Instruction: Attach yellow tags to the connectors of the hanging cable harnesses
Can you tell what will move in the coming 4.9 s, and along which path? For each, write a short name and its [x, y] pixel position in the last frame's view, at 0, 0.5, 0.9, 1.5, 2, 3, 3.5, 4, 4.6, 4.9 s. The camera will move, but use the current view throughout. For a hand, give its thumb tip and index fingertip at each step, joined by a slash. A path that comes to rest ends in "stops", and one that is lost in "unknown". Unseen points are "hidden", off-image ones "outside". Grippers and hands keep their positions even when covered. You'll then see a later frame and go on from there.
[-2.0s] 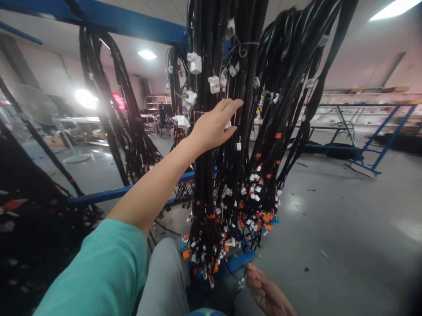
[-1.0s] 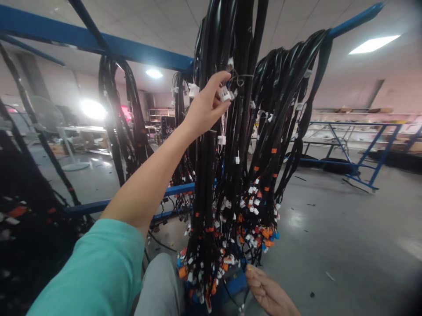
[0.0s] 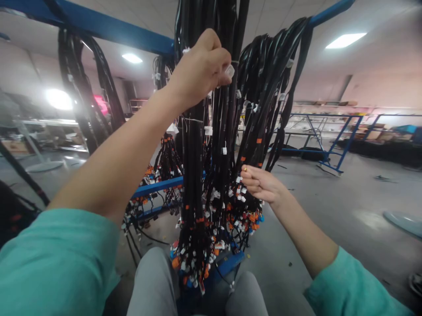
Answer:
white plastic connector: [229, 72] [225, 73] [215, 74] [215, 75] [211, 76] [213, 77] [211, 79] [211, 80] [207, 73] [205, 70]
small yellow tag: [245, 169] [236, 81] [219, 69] [216, 68] [214, 68] [214, 72] [213, 73] hidden hidden hidden
left hand: [228, 80]/[227, 70] [232, 65]/[225, 82] [227, 61]/[217, 82] [227, 63]/[220, 80] [220, 60]/[219, 78] [222, 58]/[219, 79] [221, 61]/[222, 78] [220, 60]/[217, 79] [225, 66]/[222, 78] [210, 72]/[220, 65]
right hand: [242, 169]/[247, 170] [235, 71]/[235, 83] [217, 49]/[220, 67] [217, 54]/[218, 67] [215, 57]/[214, 70] unknown

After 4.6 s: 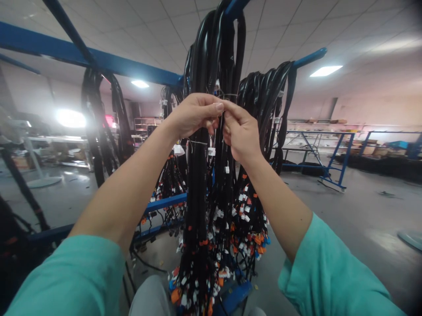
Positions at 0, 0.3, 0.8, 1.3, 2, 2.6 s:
white plastic connector: [214, 107] [212, 105] [201, 112] [203, 113] [200, 112] [199, 125]
left hand: [230, 104]/[228, 113] [218, 108]/[226, 103] [204, 119]/[213, 113] [209, 113]/[213, 115] [202, 119]/[214, 110] [171, 149]/[170, 142]
right hand: [225, 109]/[219, 101] [239, 123]/[234, 121] [240, 180]/[237, 178] [245, 200]/[243, 198] [245, 215]/[242, 212] [238, 258]/[234, 251]

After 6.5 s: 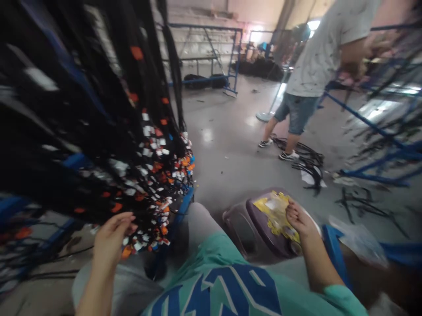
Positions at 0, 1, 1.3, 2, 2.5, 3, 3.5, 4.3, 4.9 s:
small yellow tag: hidden hidden hidden hidden [69, 200] [17, 218] outside hidden hidden
left hand: [133, 217]/[131, 213] outside unknown

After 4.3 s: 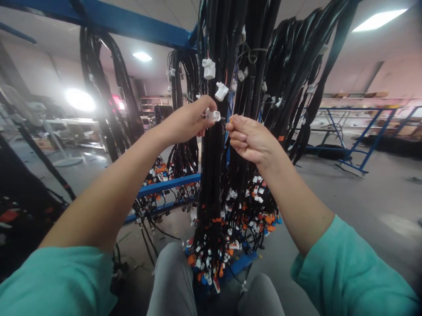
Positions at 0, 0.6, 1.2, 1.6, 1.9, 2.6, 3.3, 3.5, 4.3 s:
white plastic connector: [214, 116] [219, 113] [216, 114] [216, 114] [215, 117] [209, 118] [193, 128] [193, 128] [204, 116]
small yellow tag: [230, 124] [224, 111] [220, 112] [220, 110] [216, 117] hidden hidden hidden hidden
left hand: [211, 122]/[218, 113] [219, 118]/[221, 114] [219, 119]/[219, 115] [216, 120]/[219, 114] [220, 123]/[220, 117] [211, 119]/[215, 113] [192, 132]/[194, 121] [192, 137]/[194, 118] [202, 122]/[206, 110]
right hand: [227, 114]/[232, 121] [224, 99]/[226, 107] [222, 102]/[221, 106] [218, 102]/[221, 106] [216, 109]/[221, 105] [221, 131]/[225, 130] [231, 222]/[228, 214] [237, 239]/[236, 230] [241, 199]/[244, 203]

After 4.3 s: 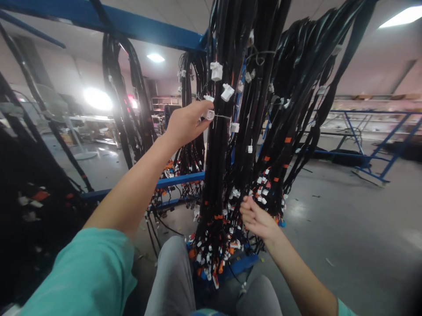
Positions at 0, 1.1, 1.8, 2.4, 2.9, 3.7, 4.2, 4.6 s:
white plastic connector: [210, 115] [213, 117] [212, 117] [212, 118] [213, 120] [212, 127] hidden hidden
small yellow tag: hidden [221, 127] [215, 116] [213, 117] hidden hidden hidden hidden
left hand: [207, 121]/[212, 109] [211, 122]/[218, 114] [212, 122]/[219, 117] [209, 121]/[218, 114] [210, 121]/[219, 118] [214, 137]/[218, 127] [203, 124]/[206, 125] [203, 111]/[203, 103]
right hand: [242, 197]/[245, 201] [220, 123]/[224, 126] [213, 112]/[219, 117] [211, 116]/[217, 118] [210, 116]/[220, 117] [223, 123]/[224, 128] [239, 191]/[240, 192] [248, 229]/[249, 229]

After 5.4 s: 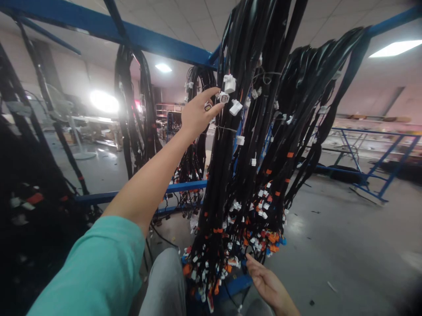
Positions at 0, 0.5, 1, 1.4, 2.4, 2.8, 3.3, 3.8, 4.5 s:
white plastic connector: [223, 97] [227, 104] [217, 94] [219, 97] [223, 105] [219, 113] [220, 105] [222, 101] [225, 101]
small yellow tag: hidden hidden hidden hidden [244, 135] [237, 124] [237, 110] [231, 96] [235, 95]
left hand: [220, 105]/[219, 90] [227, 110]/[227, 96] [221, 99]/[219, 88] unknown
right hand: [248, 270]/[249, 256] [246, 265]/[250, 268] [235, 282]/[237, 274] [242, 267]/[241, 273] [244, 132]/[246, 136] [236, 117]/[236, 123] [233, 103]/[239, 111] [224, 88]/[235, 95] [231, 88]/[235, 94]

